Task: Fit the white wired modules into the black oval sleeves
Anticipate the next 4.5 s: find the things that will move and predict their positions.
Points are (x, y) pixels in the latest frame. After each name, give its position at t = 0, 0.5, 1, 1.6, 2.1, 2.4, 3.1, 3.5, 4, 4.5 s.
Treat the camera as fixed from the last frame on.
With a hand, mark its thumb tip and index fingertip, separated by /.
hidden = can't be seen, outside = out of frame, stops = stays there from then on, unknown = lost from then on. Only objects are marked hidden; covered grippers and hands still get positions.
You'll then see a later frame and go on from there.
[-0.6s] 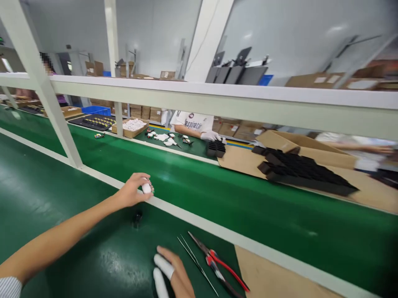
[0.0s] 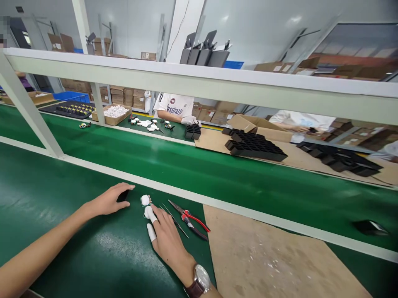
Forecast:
black oval sleeve: (123, 196) (124, 218) (128, 218) (128, 218) (128, 222) (126, 226) (130, 225) stops
white wired module: (148, 212) (137, 221) (130, 217) (129, 218) (126, 218) (129, 222) (132, 221) stops
metal tweezers: (175, 221) (175, 221) (175, 221) (175, 221) (175, 221) (175, 221) (165, 213) (144, 224) stops
left hand: (131, 205)/(137, 188) (125, 228)/(134, 202) (125, 223)/(132, 200) (122, 220)/(131, 199) (126, 229)/(134, 201) (126, 232)/(137, 205) (126, 228)/(136, 209) (128, 229)/(137, 209) (128, 229)/(137, 208) (128, 228)/(136, 224)
right hand: (154, 224)/(147, 211) (142, 229)/(135, 212) (137, 223)/(130, 210) (136, 223)/(129, 206) (136, 228)/(130, 213) (132, 231)/(127, 222) (163, 218)/(160, 208) (151, 229)/(145, 233) (151, 231)/(144, 236) (154, 225)/(149, 228)

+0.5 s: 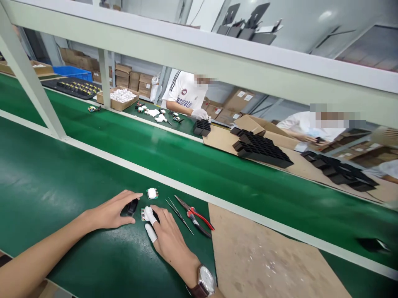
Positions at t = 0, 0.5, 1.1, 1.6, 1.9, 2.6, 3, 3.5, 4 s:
black oval sleeve: (129, 209) (134, 210) (135, 210) (134, 214) (132, 217) (137, 216) (136, 216) (137, 217) (139, 219)
white wired module: (146, 214) (142, 212) (140, 212) (136, 212) (138, 216) (141, 214) stops
metal tweezers: (180, 216) (180, 216) (180, 216) (180, 216) (180, 216) (172, 208) (152, 217) stops
left hand: (133, 221)/(143, 195) (133, 216)/(143, 193) (131, 213)/(143, 193) (134, 222)/(144, 195) (135, 225)/(146, 198) (134, 221)/(146, 202) (136, 222)/(146, 202) (137, 222)/(146, 201) (138, 221)/(146, 218)
right hand: (151, 223)/(145, 206) (148, 218)/(144, 205) (147, 218)/(141, 201) (147, 222)/(142, 208) (141, 225)/(137, 216) (173, 214)/(170, 204) (162, 225)/(155, 228) (162, 227)/(154, 231) (165, 221)/(159, 224)

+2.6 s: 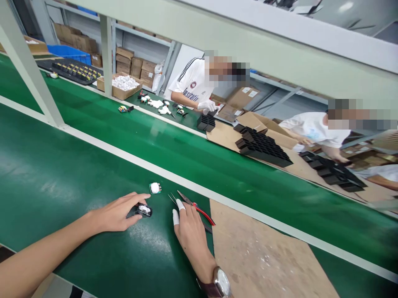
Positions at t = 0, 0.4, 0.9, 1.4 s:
metal tweezers: (175, 203) (155, 212) stops
left hand: (138, 216)/(150, 197) (140, 217)/(151, 197) (141, 217)/(151, 197) (142, 217)/(151, 213)
right hand: (177, 210)/(174, 199) (168, 221)/(160, 223) (168, 223)/(159, 227) (171, 217)/(163, 219)

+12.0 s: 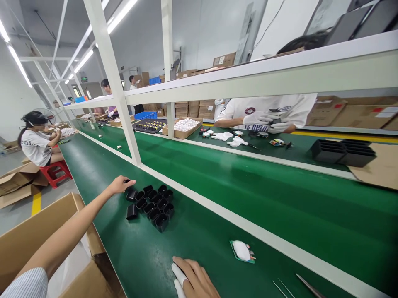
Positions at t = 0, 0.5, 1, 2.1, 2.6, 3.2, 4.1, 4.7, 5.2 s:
white wired module: (242, 251) (242, 251) (242, 251) (242, 251) (242, 251) (242, 251) (242, 251) (228, 273) (232, 280)
metal tweezers: (284, 290) (284, 290) (284, 290) (284, 290) (284, 290) (284, 290) outside outside outside
black oval sleeve: (131, 195) (131, 195) (131, 195) (136, 191) (133, 193) (146, 209) (190, 251) (211, 261) (215, 265)
black oval sleeve: (127, 181) (130, 186) (133, 190) stops
left hand: (137, 180)/(131, 186) (133, 195)/(138, 190) (130, 203)/(129, 193) (138, 191)/(144, 185) (139, 196)/(139, 193) (153, 220)/(155, 207) (187, 254)/(190, 251) (221, 278)/(232, 254) (227, 280)/(239, 258)

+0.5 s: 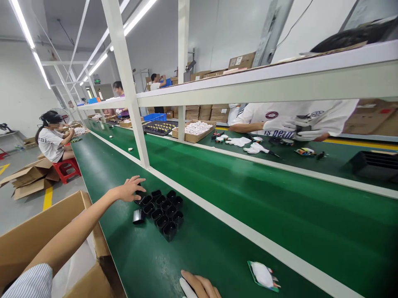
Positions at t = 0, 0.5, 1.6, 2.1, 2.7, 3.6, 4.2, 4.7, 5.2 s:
white wired module: (263, 275) (263, 275) (263, 275) (263, 275) (263, 275) (263, 275) outside outside outside
black oval sleeve: (139, 199) (139, 199) (144, 195) (141, 197) (154, 216) (203, 270) (227, 285) (231, 290) (226, 285)
left hand: (140, 199)/(146, 195) (138, 208)/(137, 197) (146, 195)/(153, 189) (147, 201)/(146, 197) (162, 229)/(164, 215) (200, 274)/(202, 270) outside/(253, 281) outside/(261, 287) outside/(243, 260)

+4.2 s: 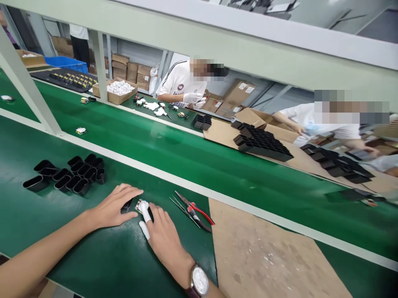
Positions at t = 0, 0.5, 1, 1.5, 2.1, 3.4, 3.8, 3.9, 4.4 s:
white wired module: (142, 206) (144, 209) (146, 209) (145, 214) (144, 215) (143, 216) (139, 223) stops
black oval sleeve: (129, 205) (132, 207) (129, 205) (133, 210) (135, 212) (142, 219) (142, 226) (144, 227) (146, 225)
white wired module: (81, 131) (81, 131) (81, 131) (81, 131) (81, 131) (81, 131) (150, 155) (151, 154) (146, 189)
left hand: (135, 212)/(143, 195) (139, 212)/(147, 195) (128, 216)/(139, 186) (135, 217)/(142, 191) (136, 216)/(145, 193) (135, 212)/(149, 191) (149, 158)/(150, 147) (151, 158)/(152, 148) (141, 197)/(145, 182)
right hand: (144, 222)/(141, 211) (146, 217)/(144, 203) (151, 214)/(150, 200) (151, 220)/(152, 201) (150, 220)/(148, 202) (151, 226)/(147, 219) (152, 232)/(147, 222) (153, 233)/(148, 222) (157, 233)/(152, 220)

